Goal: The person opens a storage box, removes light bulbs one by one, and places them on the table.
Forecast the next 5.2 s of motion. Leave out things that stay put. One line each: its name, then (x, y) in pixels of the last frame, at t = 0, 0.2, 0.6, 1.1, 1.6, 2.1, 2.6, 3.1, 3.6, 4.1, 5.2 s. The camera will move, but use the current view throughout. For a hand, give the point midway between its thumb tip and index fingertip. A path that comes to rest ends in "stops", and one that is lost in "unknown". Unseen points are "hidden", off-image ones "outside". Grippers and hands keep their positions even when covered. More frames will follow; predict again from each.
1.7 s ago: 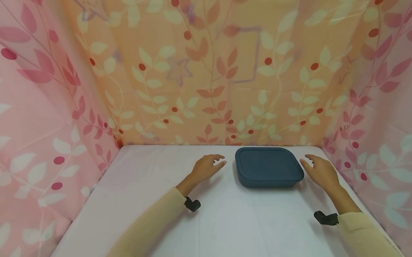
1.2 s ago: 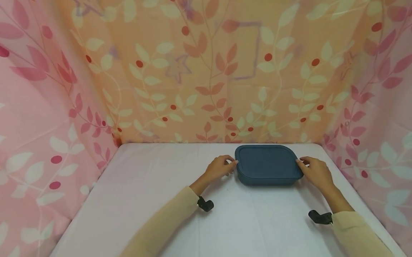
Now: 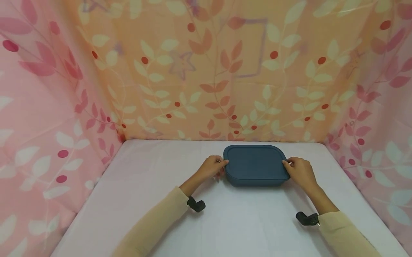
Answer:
dark blue storage box: (256, 174) (247, 175) (230, 174) (216, 174) (218, 173) (218, 168) stops
dark blue box lid: (256, 163) (249, 163) (235, 162) (223, 161) (221, 162) (221, 161) (221, 159) (221, 158) (220, 167) (221, 181) (221, 207)
left hand: (226, 166) (219, 167) (206, 165) (193, 164) (192, 164) (191, 164) (190, 163) (188, 161) (185, 169) (184, 182) (182, 208)
right hand: (286, 163) (279, 163) (264, 162) (251, 162) (250, 162) (250, 162) (250, 161) (251, 159) (253, 168) (254, 184) (255, 208)

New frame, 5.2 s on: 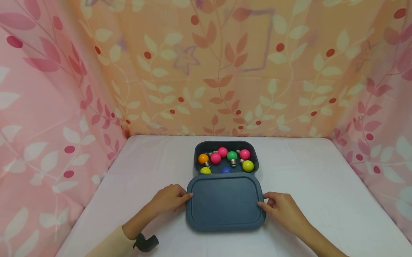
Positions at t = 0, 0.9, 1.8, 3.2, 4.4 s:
left hand: (187, 203) (189, 205) (188, 183) (196, 152) (208, 154)
right hand: (260, 203) (259, 210) (258, 194) (242, 155) (233, 154)

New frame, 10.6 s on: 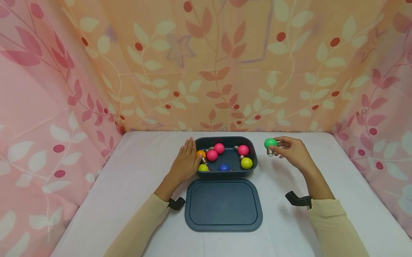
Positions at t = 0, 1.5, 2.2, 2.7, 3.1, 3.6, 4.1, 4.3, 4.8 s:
green light bulb: (270, 146) (266, 155) stops
right hand: (271, 144) (269, 153) (269, 153) (271, 151) (273, 145) (266, 143) (257, 147) (253, 149) (248, 152)

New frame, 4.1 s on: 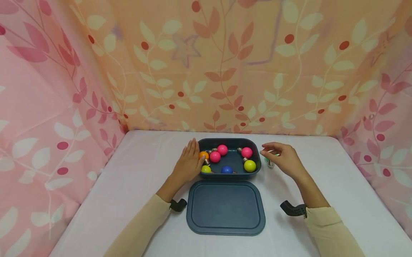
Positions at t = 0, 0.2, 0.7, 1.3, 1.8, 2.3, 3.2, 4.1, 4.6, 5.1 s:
blue light bulb: (227, 170) (227, 170) (227, 170) (227, 170) (227, 170) (227, 170) (226, 170) (225, 165) (232, 161) (242, 158)
right hand: (261, 149) (258, 151) (252, 155) (246, 160) (239, 162) (229, 164) (224, 168) (221, 165) (230, 159) (240, 155)

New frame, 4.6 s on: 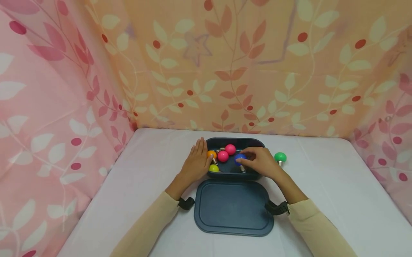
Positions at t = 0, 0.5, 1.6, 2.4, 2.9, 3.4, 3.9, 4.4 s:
blue light bulb: (241, 161) (251, 158) (278, 158) (288, 158) (290, 159) (292, 159) stops
right hand: (238, 158) (248, 155) (278, 155) (289, 154) (292, 155) (294, 155) stops

